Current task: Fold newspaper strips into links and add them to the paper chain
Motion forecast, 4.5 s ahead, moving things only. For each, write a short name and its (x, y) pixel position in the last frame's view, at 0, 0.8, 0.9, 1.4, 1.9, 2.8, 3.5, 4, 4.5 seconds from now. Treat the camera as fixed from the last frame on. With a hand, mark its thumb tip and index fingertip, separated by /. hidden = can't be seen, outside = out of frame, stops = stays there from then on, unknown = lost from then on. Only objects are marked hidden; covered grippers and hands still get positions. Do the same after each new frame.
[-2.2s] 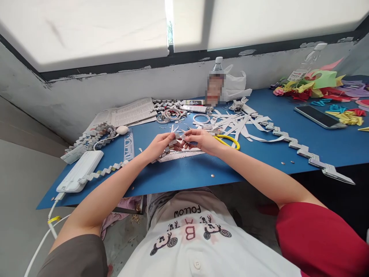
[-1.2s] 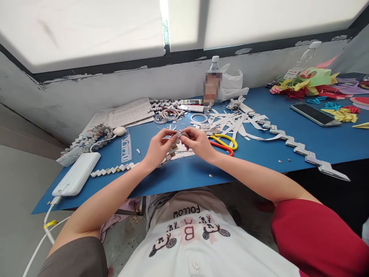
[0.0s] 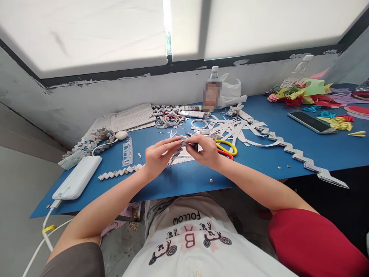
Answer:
zigzag folded newspaper chain: (137, 168) (137, 168) (137, 168) (170, 163) (163, 169) stops
left hand: (178, 148)/(183, 144) (179, 148)/(183, 142) (182, 147)/(182, 140) (184, 144)/(178, 143) (176, 137)/(175, 142) (180, 141)/(178, 146) (182, 146)/(179, 142) (180, 144)/(177, 141) (183, 148)/(179, 144)

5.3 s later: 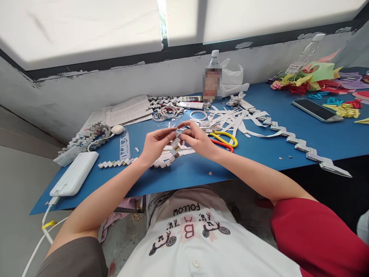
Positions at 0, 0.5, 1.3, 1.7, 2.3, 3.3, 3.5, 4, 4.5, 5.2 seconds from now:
zigzag folded newspaper chain: (161, 164) (163, 162) (157, 166) (154, 167) (155, 170) (158, 168) stops
left hand: (178, 134)/(176, 129) (179, 146)/(179, 144) (177, 138)/(174, 139) (176, 136)/(174, 141) (178, 139)/(176, 141) (178, 135)/(175, 139) (177, 135)/(173, 139) (178, 136)/(175, 139) stops
right hand: (180, 136)/(178, 129) (184, 139)/(182, 137) (179, 140)/(178, 138) (177, 138)/(179, 137) (179, 143)/(177, 136) (177, 138)/(180, 143) (179, 137)/(180, 141) (178, 139)/(183, 143) (181, 142)/(184, 144) (179, 140)/(181, 143)

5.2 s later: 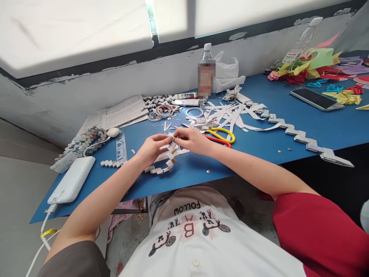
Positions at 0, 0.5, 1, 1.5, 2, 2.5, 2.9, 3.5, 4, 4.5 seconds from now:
zigzag folded newspaper chain: (156, 170) (155, 169) (155, 169) (154, 169) (157, 165) (158, 166) (161, 166) (164, 167) (160, 169) (158, 168)
left hand: (173, 138)/(171, 140) (172, 135)/(169, 136) (172, 135)/(171, 136) (173, 136)/(171, 138) (173, 138)/(171, 137) (173, 146)/(173, 145) (173, 149)/(175, 149) (175, 150)/(174, 151) (173, 145)/(173, 146) (173, 142)/(175, 135)
right hand: (174, 140)/(176, 143) (173, 137)/(176, 139) (174, 138)/(177, 140) (172, 138)/(171, 137) (175, 134)/(175, 132) (180, 137)/(178, 139) (182, 140)/(179, 142) (183, 140)/(180, 143) (177, 138)/(177, 136) (173, 138)/(177, 141)

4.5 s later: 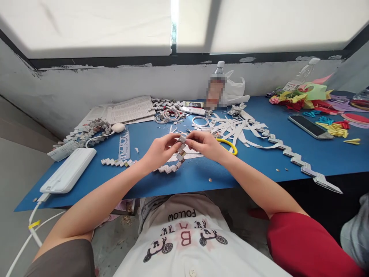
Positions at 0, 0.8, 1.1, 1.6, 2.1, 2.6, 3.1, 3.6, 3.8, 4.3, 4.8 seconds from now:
left hand: (183, 145)/(184, 139) (181, 140)/(179, 126) (182, 140)/(179, 131) (182, 140)/(178, 133) (182, 141)/(178, 133) (177, 135)/(174, 126) (177, 135)/(176, 130) (183, 141)/(179, 138) (183, 143)/(179, 139) (182, 145)/(181, 140) (183, 146)/(182, 141)
right hand: (184, 141)/(186, 145) (184, 135)/(186, 138) (184, 136)/(185, 138) (182, 137)/(183, 140) (182, 138)/(183, 141) (186, 139)/(186, 135) (188, 145)/(183, 138) (182, 140)/(182, 139) (182, 140)/(180, 140) (182, 142)/(183, 142) (182, 143)/(184, 142)

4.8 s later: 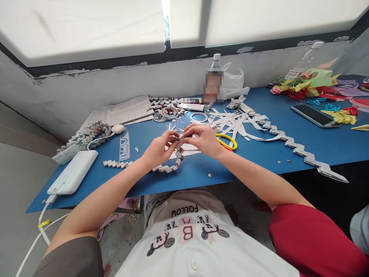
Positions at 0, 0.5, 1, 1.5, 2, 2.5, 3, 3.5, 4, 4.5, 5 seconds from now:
left hand: (180, 143)/(179, 138) (178, 139)/(176, 135) (178, 136)/(176, 134) (180, 138)/(175, 136) (179, 138)/(175, 136) (181, 139)/(175, 136) (178, 133)/(173, 138) (175, 131)/(172, 135) (178, 135)/(175, 140) stops

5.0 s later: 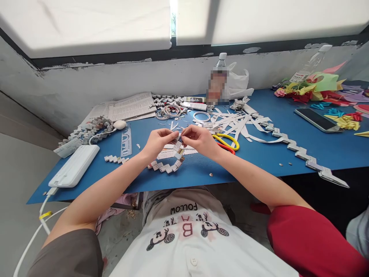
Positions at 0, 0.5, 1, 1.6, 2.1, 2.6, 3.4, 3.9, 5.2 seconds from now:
left hand: (182, 134)/(177, 139) (183, 134)/(177, 139) (183, 134)/(175, 139) (181, 134)/(178, 135) (180, 133)/(176, 133) (179, 137)/(176, 138) (177, 140)/(177, 141) (181, 141)/(177, 141) (181, 145)/(175, 142)
right hand: (180, 139)/(184, 139) (179, 137)/(183, 138) (179, 137)/(183, 138) (180, 136)/(183, 135) (183, 135)/(181, 133) (182, 138)/(179, 136) (185, 150)/(179, 140) (185, 151)/(182, 141) (185, 154)/(182, 146)

